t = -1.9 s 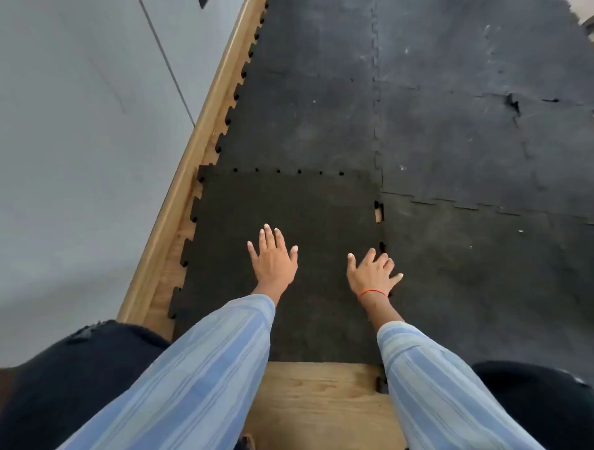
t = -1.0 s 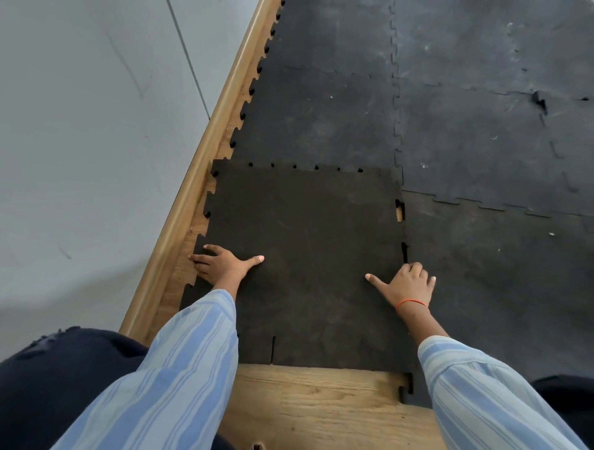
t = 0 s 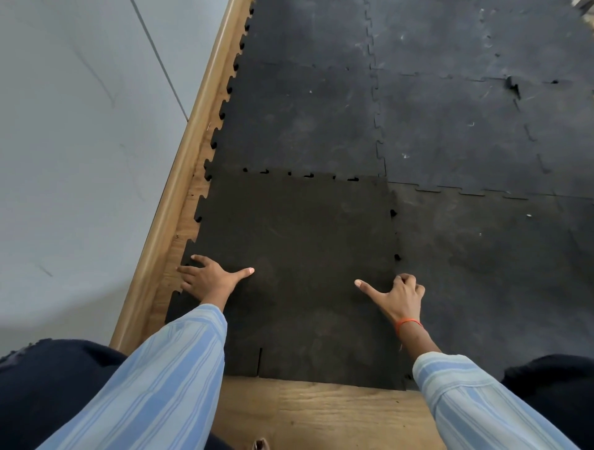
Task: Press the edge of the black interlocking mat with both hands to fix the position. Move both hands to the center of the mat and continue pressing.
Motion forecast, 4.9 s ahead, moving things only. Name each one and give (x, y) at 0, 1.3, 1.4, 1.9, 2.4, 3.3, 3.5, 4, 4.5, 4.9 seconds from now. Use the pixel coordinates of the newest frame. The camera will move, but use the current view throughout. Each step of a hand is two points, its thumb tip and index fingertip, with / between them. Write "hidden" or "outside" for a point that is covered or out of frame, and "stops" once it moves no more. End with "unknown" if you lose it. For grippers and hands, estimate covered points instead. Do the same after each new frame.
black interlocking mat tile: (290, 272) (283, 270) (283, 269) (284, 264) stops
left hand: (252, 268)/(194, 254) (266, 271)/(212, 259) (275, 272)/(227, 259) (326, 282)/(293, 254) (327, 282)/(293, 255) (333, 282)/(300, 255) (335, 281)/(302, 256) (339, 283)/(309, 257) stops
right hand: (359, 281)/(392, 288) (360, 289)/(398, 282) (360, 296)/(399, 288) (355, 301)/(397, 289) (352, 307)/(400, 301) (361, 305)/(396, 293) (356, 306)/(395, 293) (362, 310)/(399, 301) (380, 332)/(424, 338) (377, 347)/(407, 355)

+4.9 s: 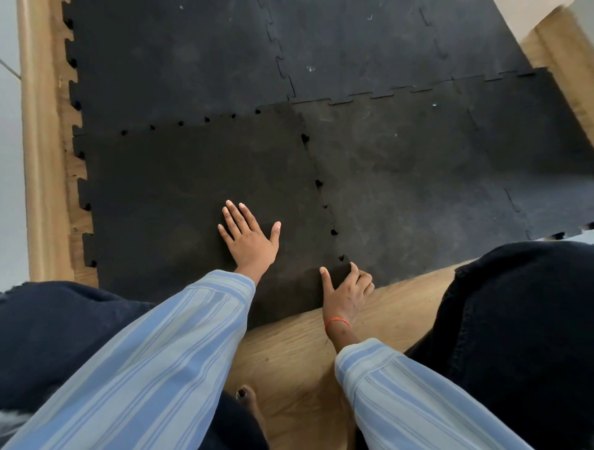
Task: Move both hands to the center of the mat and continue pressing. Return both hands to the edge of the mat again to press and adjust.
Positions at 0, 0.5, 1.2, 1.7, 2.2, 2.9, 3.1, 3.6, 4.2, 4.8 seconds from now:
left hand: (276, 224)/(239, 207) (275, 225)/(239, 207) (277, 224)/(240, 206) (278, 222)/(240, 206) (280, 221)/(240, 207) (268, 198)/(242, 174) (265, 189)/(239, 165) (268, 187)/(228, 139) (254, 175)/(212, 122) (230, 174)/(179, 129)
right hand: (325, 268)/(352, 265) (315, 269)/(352, 258) (292, 323)/(299, 274) (301, 287)/(337, 252) (315, 257)/(354, 243) (295, 190)/(315, 167) (288, 190)/(311, 164) (281, 154)/(302, 130) (256, 137)/(272, 113) (218, 142)/(231, 121)

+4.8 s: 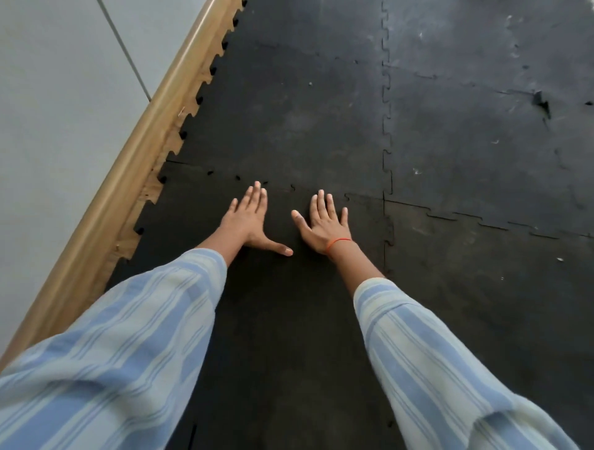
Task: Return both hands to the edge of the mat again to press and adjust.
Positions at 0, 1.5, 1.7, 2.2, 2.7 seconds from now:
left hand: (292, 253)/(261, 187) (240, 217)/(193, 170) (241, 216)/(194, 167) (248, 222)/(226, 191) (301, 391)/(271, 341)
right hand: (294, 215)/(314, 196) (329, 224)/(375, 206) (329, 225)/(375, 205) (334, 253)/(377, 231) (324, 392)/(377, 368)

